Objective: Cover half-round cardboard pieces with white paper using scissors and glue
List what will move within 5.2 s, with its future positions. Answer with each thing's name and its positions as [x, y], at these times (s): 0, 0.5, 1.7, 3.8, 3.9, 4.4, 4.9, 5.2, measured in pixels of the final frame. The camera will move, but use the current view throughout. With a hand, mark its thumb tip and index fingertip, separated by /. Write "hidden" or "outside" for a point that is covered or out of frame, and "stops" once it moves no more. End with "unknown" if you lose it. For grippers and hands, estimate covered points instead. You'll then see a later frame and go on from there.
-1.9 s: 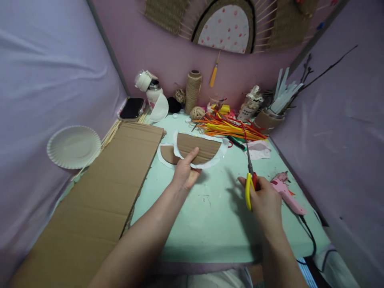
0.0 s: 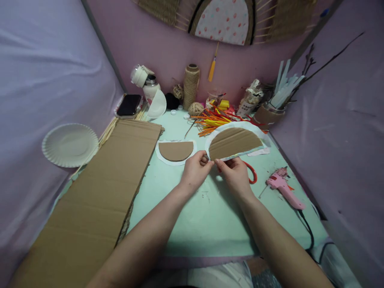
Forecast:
half-round cardboard piece with white paper: [235, 142] [237, 144] [201, 147] [203, 150] [199, 150] stops
left hand: [214, 162]/[212, 158] [204, 151]/[201, 145] [208, 149]/[208, 148] [209, 153]/[212, 150] [205, 151]/[208, 149] [200, 150]/[203, 146] [205, 150]/[205, 146] [210, 151]/[208, 149]

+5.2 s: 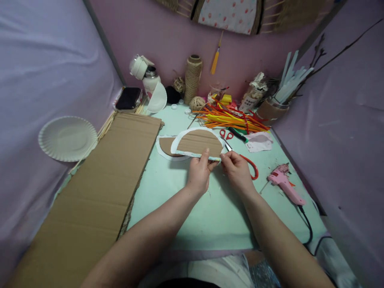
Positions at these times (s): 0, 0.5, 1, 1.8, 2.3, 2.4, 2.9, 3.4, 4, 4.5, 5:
half-round cardboard piece with white paper: [199, 143] [199, 142] [205, 141] [204, 145] [204, 144] [204, 145] [206, 145] [205, 145] [204, 145] [207, 145] [213, 147]
left hand: [212, 146]/[210, 144] [226, 156]/[219, 151] [225, 160]/[222, 153] [225, 161]/[220, 153] [228, 161]/[221, 153] [229, 161]/[222, 153] [232, 163]/[226, 155] [227, 161]/[222, 155] [226, 161]/[221, 154] [227, 160]/[222, 153] [235, 168]/[228, 158]
right hand: [220, 153]/[223, 163] [220, 154]/[223, 164] [234, 146]/[231, 154] [232, 149]/[231, 146] [227, 151]/[222, 160] [227, 151]/[225, 162] [225, 152]/[227, 164] [232, 148]/[225, 160] [234, 149]/[225, 147] [237, 146]/[228, 146] [236, 149]/[229, 154]

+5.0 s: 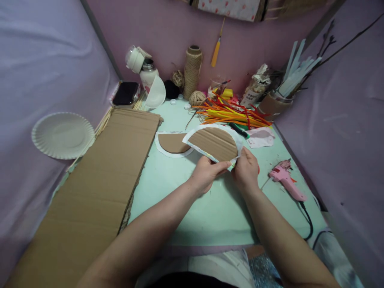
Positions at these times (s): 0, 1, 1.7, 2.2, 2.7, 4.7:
half-round cardboard piece with white paper: [213, 143] [213, 140] [199, 135] [193, 131] [184, 127] [197, 131]
pink hot glue gun: [287, 180] [287, 180] [287, 180] [284, 176] [310, 167] [252, 169]
left hand: [236, 165]/[229, 154] [230, 153]/[229, 152] [209, 140]/[205, 141] [204, 137]/[198, 138] [197, 132]/[193, 133] [208, 136]/[205, 131]
right hand: [237, 146]/[230, 151] [234, 145]/[231, 153] [261, 146]/[256, 144] [277, 181]/[285, 176] [299, 173]/[286, 173] [245, 176]/[236, 187]

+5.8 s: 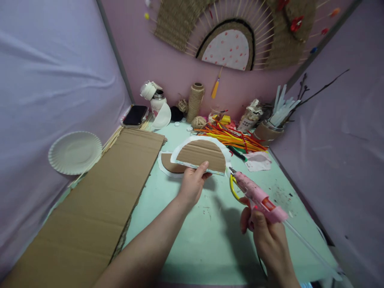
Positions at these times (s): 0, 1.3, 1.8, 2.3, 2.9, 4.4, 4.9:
half-round cardboard piece with white paper: [201, 155] [208, 158] [207, 158] [202, 155] [213, 159] [202, 161] [210, 161]
pink hot glue gun: [259, 200] hidden [260, 197] [293, 195] [290, 206] stops
left hand: [210, 161]/[206, 154] [216, 167]/[218, 166] [215, 166]/[216, 164] [207, 160]/[203, 157] [214, 166]/[211, 160] [214, 167]/[209, 161] [219, 169]/[212, 160]

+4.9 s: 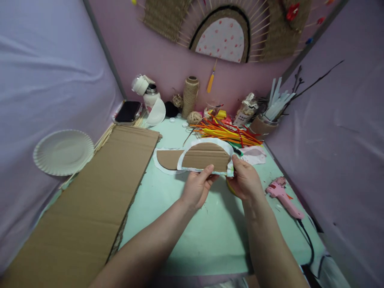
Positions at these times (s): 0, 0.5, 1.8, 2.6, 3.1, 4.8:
half-round cardboard piece with white paper: [206, 157] [206, 156] [204, 157] [201, 155] [197, 155] [201, 160]
right hand: [230, 154]/[225, 160] [236, 153]/[226, 163] [236, 157]/[227, 172] [231, 160]/[224, 175] [219, 163]/[219, 177] [276, 196]/[283, 192]

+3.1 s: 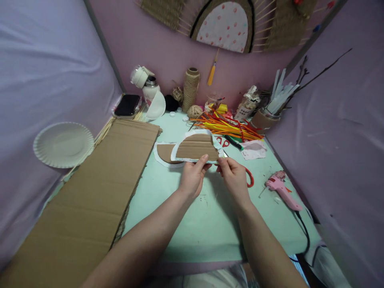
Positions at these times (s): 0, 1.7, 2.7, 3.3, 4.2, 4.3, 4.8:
half-round cardboard piece with white paper: [197, 148] [201, 153] [211, 157] [213, 158] [209, 155] stops
pink hot glue gun: [281, 190] [278, 185] [247, 178] stops
left hand: [209, 155]/[204, 148] [209, 156]/[203, 148] [213, 162]/[215, 155] [215, 163]/[219, 154] [215, 160]/[213, 153] [215, 160]/[214, 154] [215, 161]/[214, 151]
right hand: [219, 156]/[219, 170] [275, 189]/[281, 185] [239, 188]/[232, 202] [237, 185]/[230, 197] [237, 184]/[231, 201] stops

